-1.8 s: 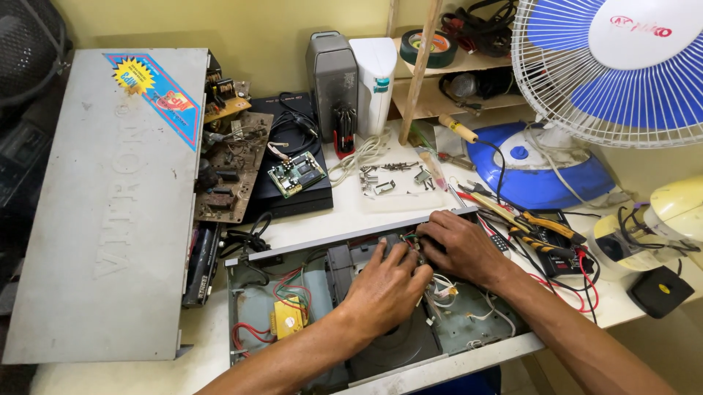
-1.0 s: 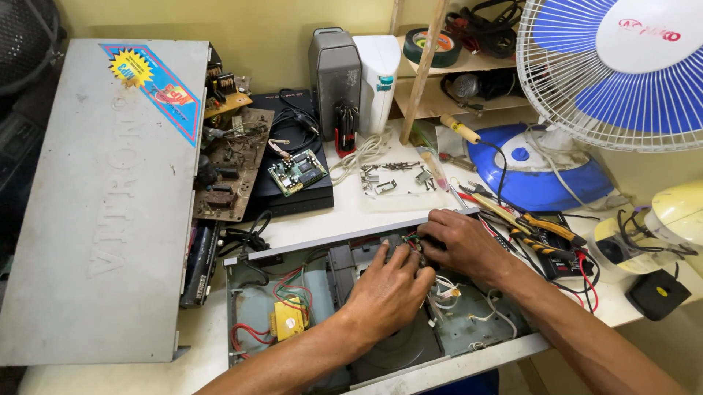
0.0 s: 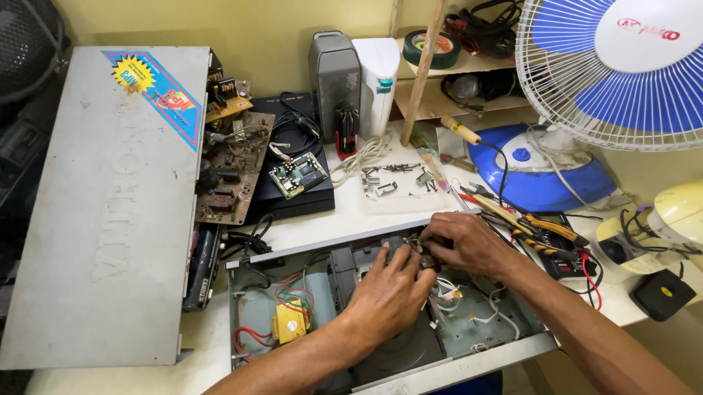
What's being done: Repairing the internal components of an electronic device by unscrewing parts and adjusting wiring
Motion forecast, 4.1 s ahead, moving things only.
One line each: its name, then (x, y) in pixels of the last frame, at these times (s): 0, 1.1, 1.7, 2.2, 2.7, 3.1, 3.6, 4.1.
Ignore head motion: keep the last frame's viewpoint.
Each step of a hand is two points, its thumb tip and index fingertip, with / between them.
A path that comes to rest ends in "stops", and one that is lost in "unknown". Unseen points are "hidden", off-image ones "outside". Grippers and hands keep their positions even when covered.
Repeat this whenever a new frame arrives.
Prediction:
left hand: (424, 285)/(420, 281) (423, 284)/(418, 281) (423, 283)/(419, 280) (423, 285)/(420, 281) (423, 283)/(418, 281) (422, 283)/(420, 279) (420, 281)/(417, 279) (413, 278)/(406, 274)

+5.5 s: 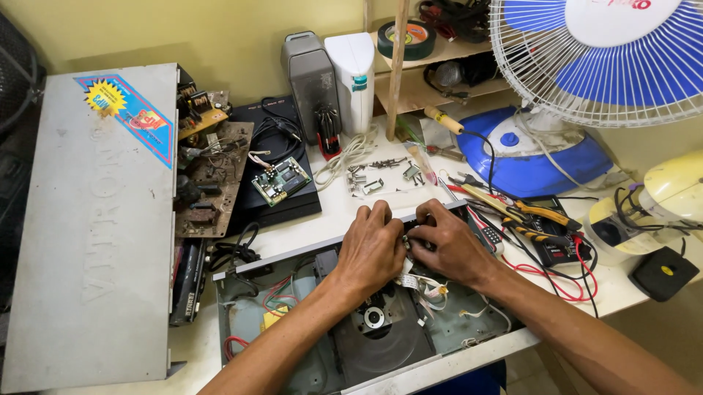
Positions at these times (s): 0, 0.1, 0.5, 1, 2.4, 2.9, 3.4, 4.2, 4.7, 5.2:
right hand: (412, 242)/(412, 237) (412, 242)/(412, 236) (410, 240)/(411, 236) (417, 226)/(416, 222) (410, 240)/(414, 237) (417, 228)/(417, 220) (413, 237)/(414, 206) (408, 237)/(413, 218) (404, 234)/(411, 216) (411, 236)/(414, 220)

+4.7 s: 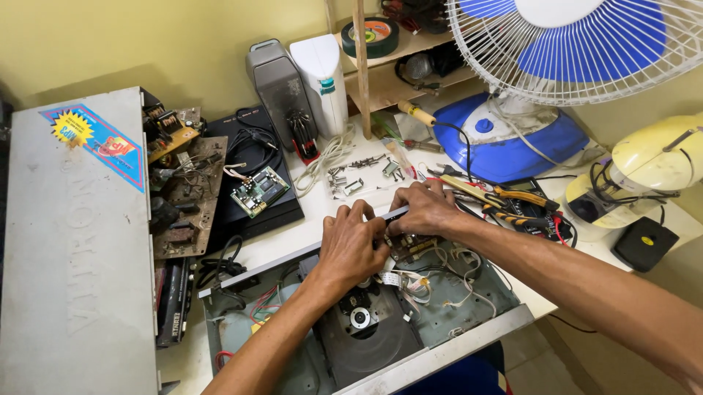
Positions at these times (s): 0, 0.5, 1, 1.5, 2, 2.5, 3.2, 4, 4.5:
left hand: (382, 246)/(377, 244) (379, 244)/(381, 240) (380, 245)/(379, 241) (380, 243)/(378, 242) (381, 241)/(380, 238) (377, 241)/(377, 246) (380, 242)/(379, 249) (378, 243)/(379, 248) (367, 249)/(382, 246)
right hand: (386, 231)/(392, 213) (392, 233)/(396, 215) (381, 233)/(391, 215) (387, 236)/(394, 214) (383, 234)/(390, 213) (381, 233)/(392, 215) (384, 237)/(392, 214) (387, 235)/(393, 213) (400, 228)/(390, 203)

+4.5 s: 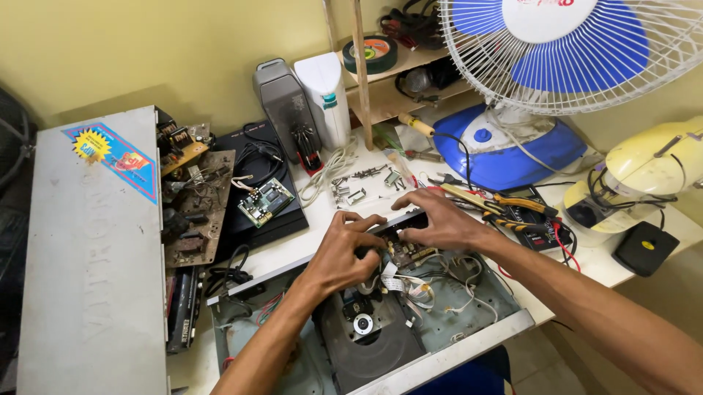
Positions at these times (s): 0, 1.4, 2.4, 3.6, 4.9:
left hand: (369, 257)/(385, 253) (379, 248)/(379, 244) (381, 254)/(384, 246) (385, 259)/(376, 242) (378, 248)/(380, 246)
right hand: (402, 236)/(392, 211) (408, 270)/(400, 264) (394, 245)/(389, 237) (393, 236)/(389, 232) (396, 242)/(397, 234)

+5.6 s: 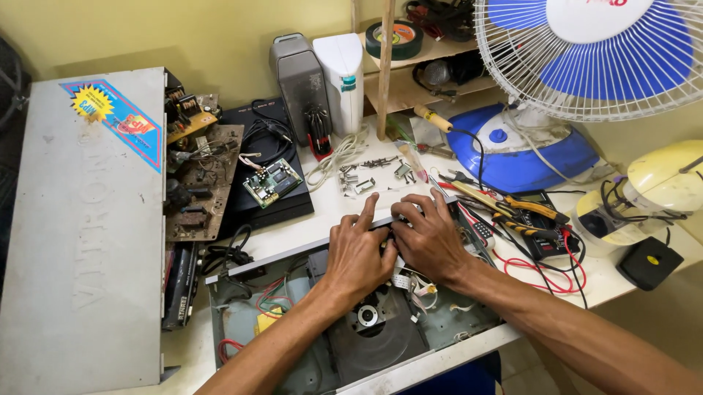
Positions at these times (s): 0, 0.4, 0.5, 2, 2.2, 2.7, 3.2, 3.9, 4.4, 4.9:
left hand: (391, 247)/(390, 237) (393, 247)/(391, 241) (393, 247)/(392, 242) (385, 247)/(393, 238) (380, 251)/(397, 242) (404, 247)/(396, 248) (391, 254)/(400, 246) (401, 259)/(395, 255) (409, 270)/(403, 265) (409, 276)/(410, 266)
right hand: (397, 230)/(398, 231) (397, 230)/(396, 227) (397, 229)/(395, 227) (413, 226)/(402, 221) (443, 220)/(432, 208) (443, 231)/(435, 220) (430, 259)/(423, 250) (425, 329)/(415, 301) (440, 302)/(433, 269) (478, 257)/(463, 235)

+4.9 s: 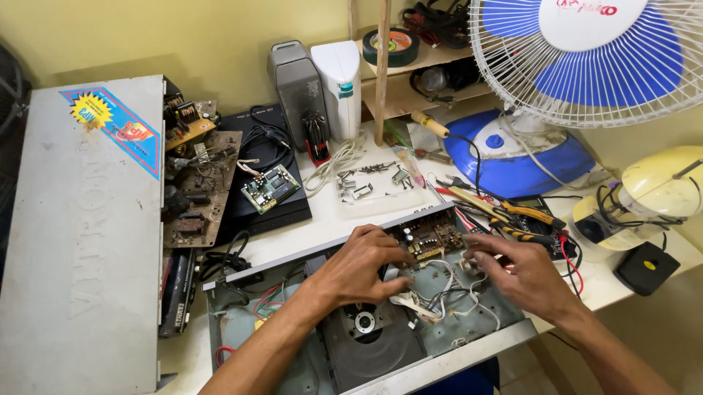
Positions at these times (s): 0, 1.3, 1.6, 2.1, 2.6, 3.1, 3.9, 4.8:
screwdriver with red, white and black handle: (469, 225) (469, 225) (469, 225) (469, 225) (469, 225) (469, 225) (469, 225) (496, 208)
left hand: (409, 280)/(410, 269) (413, 284)/(410, 273) (413, 285)/(410, 275) (413, 286)/(409, 276) (411, 282)/(404, 285) (407, 283)/(400, 283) (407, 282)/(398, 284) (409, 285)/(404, 284)
right hand: (478, 260)/(463, 239) (462, 253)/(439, 234) (462, 260)/(439, 237) (479, 254)/(461, 231) (476, 259)/(468, 243) (474, 257)/(466, 242) (486, 242)/(476, 222) (527, 213)/(521, 197)

